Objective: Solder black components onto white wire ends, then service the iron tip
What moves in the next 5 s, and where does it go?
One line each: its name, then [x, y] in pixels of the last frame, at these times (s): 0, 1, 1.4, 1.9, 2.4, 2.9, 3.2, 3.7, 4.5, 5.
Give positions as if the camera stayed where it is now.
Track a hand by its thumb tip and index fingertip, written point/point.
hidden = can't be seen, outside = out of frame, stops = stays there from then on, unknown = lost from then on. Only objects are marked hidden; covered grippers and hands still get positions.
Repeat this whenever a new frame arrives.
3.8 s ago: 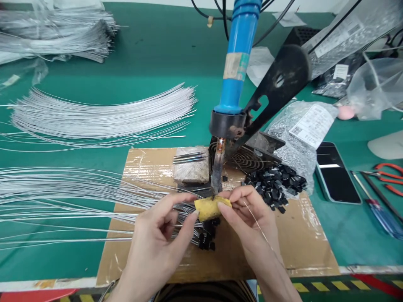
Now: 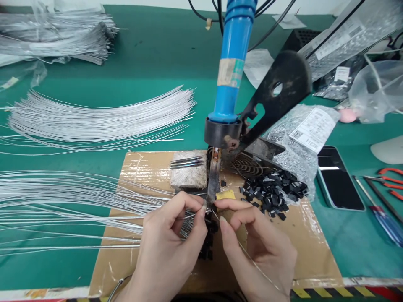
thin silver solder wire: [246, 253] [244, 252] [244, 252] [245, 253] [245, 253] [245, 253] [249, 252] [245, 259] [245, 264] [241, 274]
white wire with black component: [190, 216] [188, 216] [188, 216] [189, 215] [188, 216] [188, 217] [184, 223] [186, 243] [183, 254] [182, 255]
left hand: [199, 209]/[203, 219] [196, 209]/[200, 220] [198, 209]/[201, 219] [198, 208]/[202, 217] [198, 208]/[201, 218] [198, 211]/[201, 221] [197, 216]/[199, 227] [192, 238]/[194, 248] [194, 248]/[190, 256] [190, 250]/[190, 259]
right hand: [225, 220]/[230, 237] [223, 220]/[226, 236] [224, 221]/[227, 236] [225, 220]/[228, 237] [224, 220]/[228, 237] [224, 220]/[228, 238] [229, 217]/[229, 227] [215, 231]/[215, 251] [212, 238]/[215, 259] [209, 245]/[211, 262]

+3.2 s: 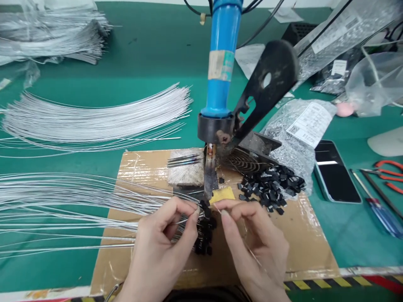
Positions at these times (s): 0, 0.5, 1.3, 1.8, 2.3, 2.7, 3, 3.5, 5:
thin silver solder wire: [246, 247] [242, 254] [243, 259] [239, 269] [239, 258] [237, 255] [245, 255] [242, 246] [243, 245]
white wire with black component: [183, 221] [184, 240] [181, 251] [181, 252] [183, 252] [183, 248] [180, 234] [184, 218] [185, 214]
left hand: [195, 214]/[197, 224] [191, 235]/[192, 245] [192, 244]/[189, 253] [188, 246]/[189, 255] [189, 247]/[190, 256] [192, 242]/[191, 252] [195, 225]/[193, 237] [203, 210]/[197, 219] [201, 204]/[197, 216]
right hand: [227, 214]/[227, 223] [213, 228]/[214, 247] [210, 234]/[214, 255] [208, 241]/[209, 258] [212, 234]/[217, 258] [213, 229]/[211, 250] [231, 226]/[221, 215] [223, 217]/[224, 234] [222, 216]/[224, 233]

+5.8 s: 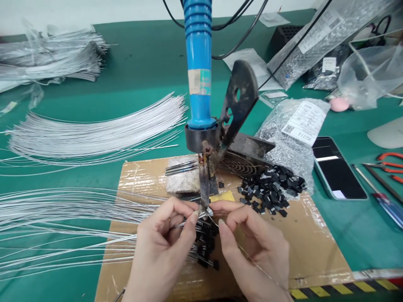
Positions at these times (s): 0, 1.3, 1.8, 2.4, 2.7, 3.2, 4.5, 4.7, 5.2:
thin silver solder wire: [245, 253] [245, 250] [246, 254] [251, 245] [253, 252] [250, 250] stops
right hand: [221, 223]/[225, 240] [222, 220]/[224, 237] [222, 221]/[225, 239] [223, 213]/[226, 232] [225, 216]/[229, 236] [223, 218]/[225, 235] [220, 214]/[226, 231] stops

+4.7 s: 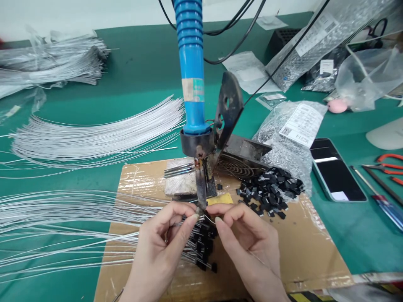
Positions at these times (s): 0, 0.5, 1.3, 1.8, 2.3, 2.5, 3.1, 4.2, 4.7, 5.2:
thin silver solder wire: [246, 248] [247, 250] [247, 245] [242, 245] [238, 247] [244, 248] [241, 246] [241, 245] [241, 241] [242, 246]
white wire with black component: [180, 223] [181, 223] [180, 224] [182, 231] stops
left hand: [197, 214]/[197, 221] [196, 215]/[196, 222] [192, 218]/[195, 221] [190, 227]/[197, 231] [192, 225]/[197, 227] [193, 225]/[197, 228] [202, 226]/[199, 227] [200, 224]/[197, 231] [199, 223]/[198, 230] [200, 223]/[198, 226]
right hand: [217, 217]/[222, 234] [218, 218]/[222, 235] [219, 213]/[221, 231] [208, 219]/[209, 235] [212, 222]/[213, 235] [209, 216]/[208, 233] [206, 216]/[207, 234] [204, 216]/[202, 227] stops

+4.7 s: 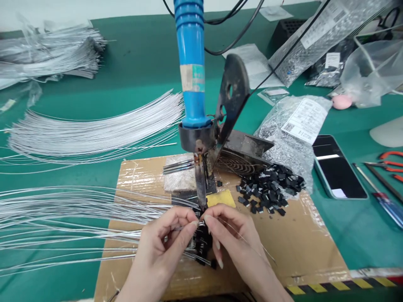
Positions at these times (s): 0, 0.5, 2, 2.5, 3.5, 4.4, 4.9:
thin silver solder wire: [241, 237] [241, 242] [243, 244] [240, 246] stops
white wire with black component: [179, 228] [180, 228] [183, 217] [186, 216] stops
left hand: [198, 220]/[197, 226] [199, 219]/[197, 222] [190, 214]/[197, 212] [184, 217]/[199, 213] stops
right hand: [205, 214]/[201, 226] [204, 215]/[202, 223] [224, 216]/[225, 230] [218, 218]/[220, 232] [218, 221]/[221, 236] stops

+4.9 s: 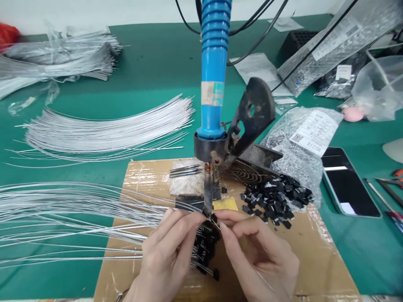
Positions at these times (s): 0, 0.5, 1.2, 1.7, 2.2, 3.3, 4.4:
yellow sponge: [225, 206] [225, 206] [215, 213] [205, 228] [222, 215] [223, 211] [223, 211]
thin silver solder wire: [247, 259] [263, 256] [265, 242] [254, 252] [265, 238] [248, 266] [251, 258]
white wire with black component: [191, 225] [189, 228] hidden hidden hidden [189, 247] [190, 245]
left hand: [190, 222]/[205, 222] [191, 228]/[202, 228] [186, 227]/[183, 207] [191, 230]/[200, 223] [191, 228]/[194, 221] [206, 235]/[200, 249] [206, 235]/[201, 246]
right hand: [224, 227]/[227, 245] [240, 214]/[237, 219] [230, 214]/[235, 216] [221, 226]/[226, 227] [232, 211]/[238, 214] [218, 229]/[217, 259] [218, 232]/[213, 242]

